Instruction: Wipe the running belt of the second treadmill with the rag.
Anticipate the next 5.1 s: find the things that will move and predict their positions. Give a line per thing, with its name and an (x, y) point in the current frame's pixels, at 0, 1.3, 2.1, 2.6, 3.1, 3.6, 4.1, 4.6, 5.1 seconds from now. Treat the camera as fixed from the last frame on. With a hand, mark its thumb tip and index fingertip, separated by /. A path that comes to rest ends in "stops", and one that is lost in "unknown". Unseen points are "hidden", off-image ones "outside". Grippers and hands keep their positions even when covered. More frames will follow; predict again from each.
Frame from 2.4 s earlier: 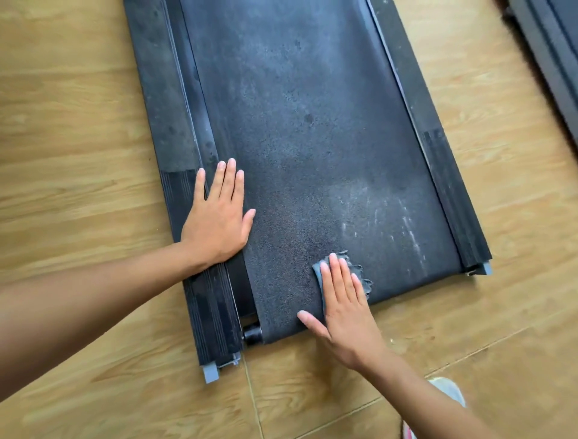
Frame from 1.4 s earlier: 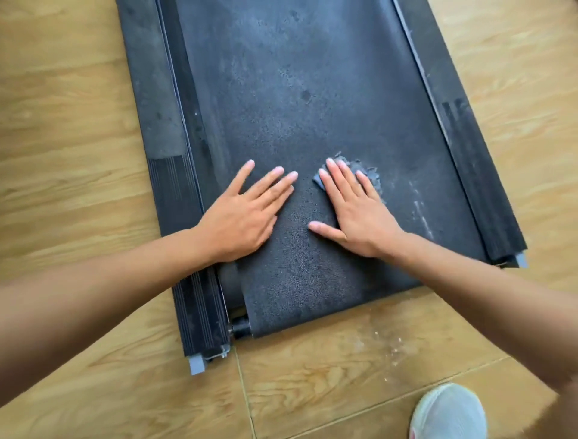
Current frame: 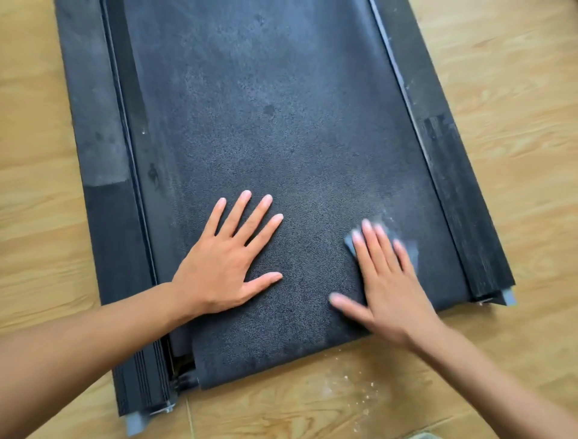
blue-gray rag: (381, 249) (439, 281) (398, 293) (329, 262) (265, 185) (233, 219) (245, 199) (192, 88) (192, 85)
left hand: (276, 271)/(274, 213) (274, 270)/(272, 213) (275, 268)/(272, 214) (213, 270)/(227, 224) (187, 266)/(190, 218) (170, 257)/(177, 213) (166, 256)/(164, 214) (119, 98)/(117, 89) outside
right hand: (331, 291)/(356, 232) (394, 330)/(418, 270) (347, 356)/(373, 286) (287, 323)/(303, 253) (222, 237)/(240, 172) (197, 264)/(203, 210) (229, 201)/(228, 177) (166, 63)/(188, 77) (169, 62)/(197, 80)

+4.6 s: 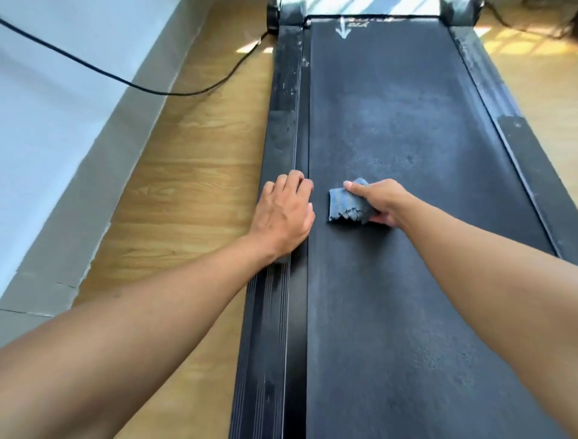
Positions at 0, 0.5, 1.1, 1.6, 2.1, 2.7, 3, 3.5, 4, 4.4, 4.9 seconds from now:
blue-gray rag: (352, 203) (352, 200) (327, 79) (316, 24) (312, 30) (312, 67) (313, 46) (314, 100) (313, 99) (312, 106) (311, 91)
left hand: (309, 204)/(304, 195) (309, 107)/(288, 91) (308, 110)/(289, 91) (307, 113)/(289, 94) (304, 116)/(290, 93) (299, 110)/(290, 90) (297, 110)/(289, 90) (293, 109)/(289, 102) (289, 173)/(277, 154) stops
right hand: (342, 183)/(349, 193) (338, 181)/(355, 196) (323, 76)/(322, 83) (310, 38)/(316, 28) (293, 36)/(309, 30) (294, 76)/(305, 67) (290, 52)/(308, 47) (309, 111)/(304, 100) (308, 111)/(304, 95) (310, 117)/(307, 108) (304, 106)/(308, 88)

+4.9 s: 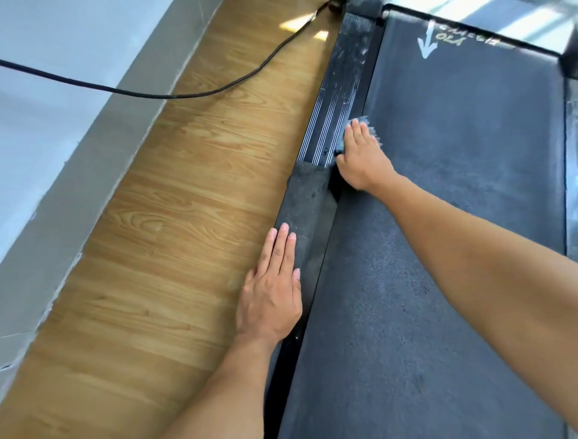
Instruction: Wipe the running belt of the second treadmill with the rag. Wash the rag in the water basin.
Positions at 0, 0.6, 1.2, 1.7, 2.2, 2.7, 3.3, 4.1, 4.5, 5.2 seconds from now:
blue-gray rag: (358, 137) (320, 292) (324, 276) (286, 420) outside (294, 388) outside outside outside hidden
left hand: (296, 270)/(291, 233) (295, 270)/(290, 234) (292, 269)/(288, 236) (262, 354)/(266, 312) (258, 354)/(264, 316) (258, 357)/(264, 319) (259, 356)/(263, 319) (262, 367)/(261, 329) outside unknown
right hand: (342, 156)/(354, 129) (296, 325)/(307, 279) (298, 300)/(316, 258) outside/(283, 396) outside (279, 427)/(289, 372) outside outside outside unknown

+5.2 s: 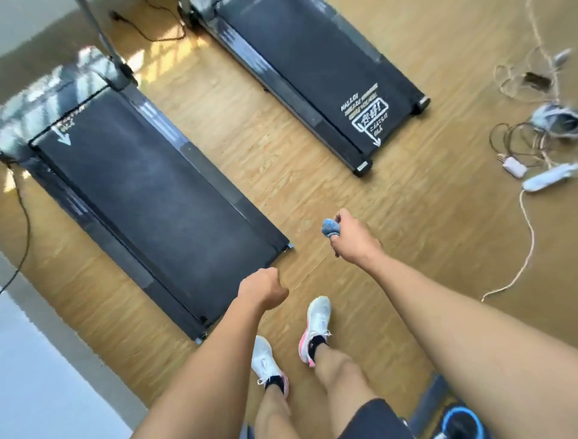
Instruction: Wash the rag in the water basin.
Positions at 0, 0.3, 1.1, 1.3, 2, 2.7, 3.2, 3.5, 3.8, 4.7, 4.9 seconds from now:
blue-gray rag: (331, 228) (475, 147) outside outside outside outside outside outside stops
left hand: (278, 289)/(270, 290) (349, 282)/(338, 279) outside outside outside outside outside outside outside outside outside
right hand: (335, 235)/(336, 225) (482, 155)/(476, 149) outside outside outside outside outside outside outside outside outside

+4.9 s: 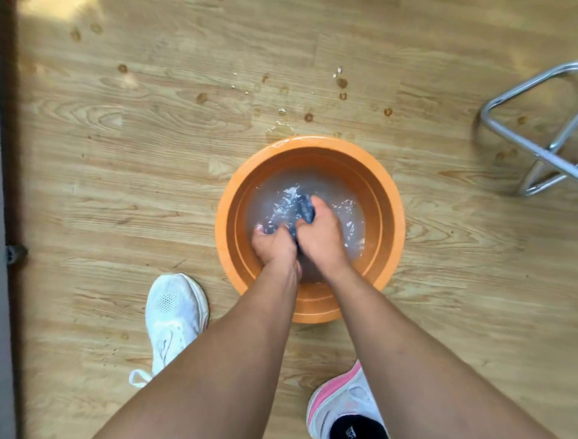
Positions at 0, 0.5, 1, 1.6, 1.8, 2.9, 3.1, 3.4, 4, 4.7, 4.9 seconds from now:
blue-gray rag: (300, 215) (303, 233) (307, 212) (307, 228) (303, 221) (285, 217) (302, 224) (307, 216) (301, 227) (296, 230) (299, 226)
left hand: (289, 220)/(276, 218) (281, 226)/(275, 238) (294, 216)/(308, 230) (296, 211)/(298, 221) (286, 219)/(299, 231) (278, 208)/(283, 236) (271, 210)/(269, 221) (293, 200)/(294, 209) (277, 217)/(268, 221) (283, 214)/(284, 232) (282, 215)/(270, 219)
right hand: (299, 221)/(297, 218) (323, 214)/(321, 201) (297, 212)/(301, 216) (305, 216)/(307, 225) (293, 220)/(294, 225) (288, 209)/(300, 216) (326, 195)/(331, 206) (285, 194)/(301, 214) (326, 206)/(332, 200) (296, 204)/(310, 211) (312, 207)/(314, 213)

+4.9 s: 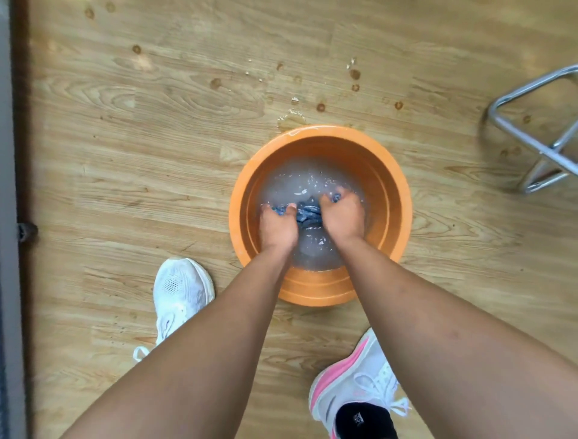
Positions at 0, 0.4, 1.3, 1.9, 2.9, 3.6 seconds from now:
blue-gray rag: (308, 213) (309, 228) (303, 196) (323, 215) (343, 222) (296, 213)
left hand: (291, 202)/(279, 206) (301, 201)/(310, 219) (290, 193)/(303, 207) (313, 201)/(313, 204) (255, 263)/(274, 251) (297, 199)/(297, 239)
right hand: (321, 194)/(323, 200) (305, 198)/(306, 197) (294, 193)/(300, 201) (329, 197)/(322, 201) (317, 198)/(335, 227) (360, 248)/(346, 248)

